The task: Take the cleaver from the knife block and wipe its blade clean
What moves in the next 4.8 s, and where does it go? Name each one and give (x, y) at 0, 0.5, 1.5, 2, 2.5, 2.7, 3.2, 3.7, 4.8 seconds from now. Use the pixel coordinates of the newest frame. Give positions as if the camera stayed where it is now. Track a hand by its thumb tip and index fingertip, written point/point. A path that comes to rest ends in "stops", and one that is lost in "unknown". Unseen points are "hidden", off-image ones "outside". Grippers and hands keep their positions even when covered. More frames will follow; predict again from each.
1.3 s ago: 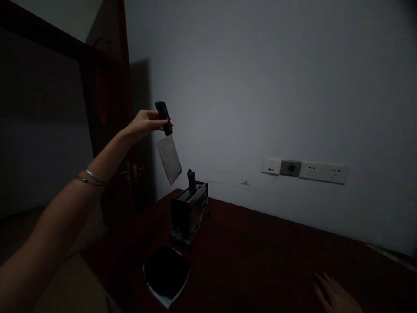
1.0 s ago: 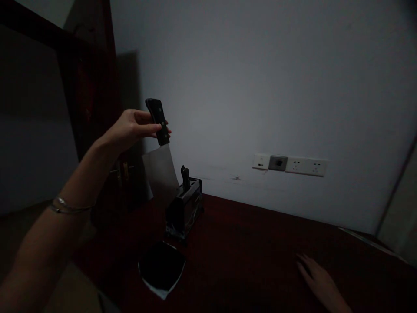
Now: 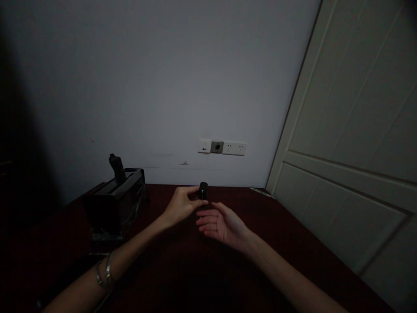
steel cleaver with black handle: (203, 197) (208, 212) (207, 200) (209, 215) (213, 219) (212, 220) (206, 228) (212, 230) (208, 228)
black cloth with white underside: (81, 278) (81, 278) (81, 278) (81, 278) (81, 278) (94, 288) (188, 195) (214, 222) (207, 201)
left hand: (207, 202)/(207, 197) (204, 219)/(215, 209) (208, 252)/(220, 243) (125, 275)/(138, 279) unknown
right hand: (211, 205)/(199, 216) (211, 206)/(207, 212) (215, 203)/(208, 218) (217, 216)/(215, 230) (219, 222)/(218, 236) (219, 222)/(219, 237) (215, 227)/(214, 242) (217, 226)/(217, 240) (218, 226)/(214, 247)

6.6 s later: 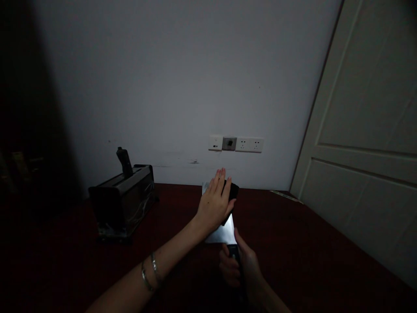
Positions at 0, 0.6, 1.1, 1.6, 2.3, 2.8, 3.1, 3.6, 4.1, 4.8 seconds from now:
black cloth with white underside: (224, 199) (209, 189) (210, 193) (211, 195) (211, 194) (210, 195) (211, 196) (209, 197) (210, 198) (219, 207)
left hand: (233, 199)/(231, 180) (229, 205)/(222, 178) (231, 213)/(225, 184) (234, 215)/(225, 185) (234, 215)/(225, 184) (232, 212)/(221, 183) (236, 215)/(223, 184) (233, 215)/(220, 183) (235, 221)/(221, 187) (240, 240)/(234, 200)
right hand: (232, 228)/(229, 255) (227, 231)/(221, 262) (230, 232)/(223, 260) (232, 232)/(225, 259) (234, 230)/(227, 256) (235, 229)/(229, 254) (236, 228)/(231, 254) (236, 228)/(231, 253) (236, 227)/(231, 253) (232, 227)/(232, 257)

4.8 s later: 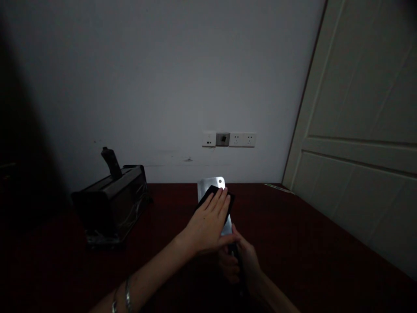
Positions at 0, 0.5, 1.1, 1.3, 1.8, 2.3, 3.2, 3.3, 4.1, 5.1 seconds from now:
steel cleaver with black handle: (221, 223) (223, 223) (217, 226) (216, 227) (216, 227) (217, 226) (218, 226) (217, 224) (214, 231) (215, 233)
black cloth with white underside: (216, 205) (215, 205) (205, 212) (202, 203) (202, 208) (202, 212) (209, 223) (210, 228) (196, 202) (195, 196)
left hand: (238, 237)/(231, 197) (236, 237)/(231, 197) (219, 250)/(222, 208) (217, 237)/(219, 199) (214, 247)/(219, 207) (212, 255)/(219, 211) (217, 276)/(227, 222) (216, 281)/(228, 226) (209, 234)/(213, 198) (210, 219)/(211, 188)

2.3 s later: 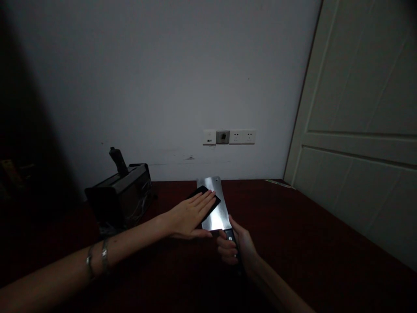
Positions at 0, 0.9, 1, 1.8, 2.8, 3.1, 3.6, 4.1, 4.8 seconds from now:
black cloth with white underside: (203, 203) (209, 212) (209, 217) (197, 194) (196, 189) (212, 212) (212, 211) (210, 213) (211, 216)
left hand: (212, 240)/(218, 202) (216, 257)/(225, 211) (215, 261)/(226, 214) (209, 222)/(212, 190) (210, 210)/(211, 182) (223, 250)/(229, 208) (222, 249)/(229, 207) (221, 256)/(226, 210) (215, 253)/(229, 218)

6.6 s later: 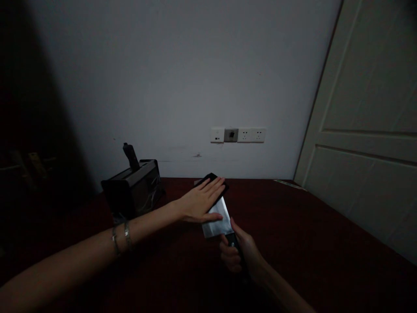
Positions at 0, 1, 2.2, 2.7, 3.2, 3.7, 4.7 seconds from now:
black cloth with white underside: (210, 191) (213, 193) (209, 191) (207, 188) (204, 187) (201, 186) (219, 214)
right hand: (229, 217)/(228, 243) (232, 214)/(233, 236) (233, 219)/(232, 242) (231, 220)/(230, 245) (231, 218)/(231, 243) stops

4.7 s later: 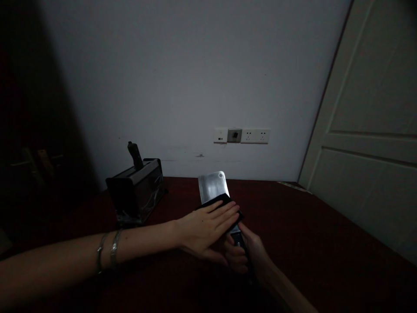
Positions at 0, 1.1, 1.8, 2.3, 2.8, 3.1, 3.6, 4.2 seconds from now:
steel cleaver with black handle: (220, 214) (222, 213) (227, 212) (227, 209) (227, 209) (226, 209) (226, 209) (232, 205)
black cloth with white underside: (222, 215) (206, 180) (206, 194) (213, 217) (218, 218) (217, 216) (220, 195) (194, 186)
left hand: (230, 270)/(243, 218) (220, 201)/(221, 172) (216, 228)/(222, 191) (214, 272)/(229, 220) (221, 269)/(238, 224) (220, 261)/(235, 219) (223, 211)/(235, 198) (197, 180)/(202, 175)
right hand: (237, 221)/(233, 242) (237, 218)/(235, 242) (239, 217)/(239, 239) (240, 215)/(241, 238) (241, 213)/(238, 237) (239, 213)/(238, 236) (238, 212)/(238, 232) (242, 208)/(240, 227)

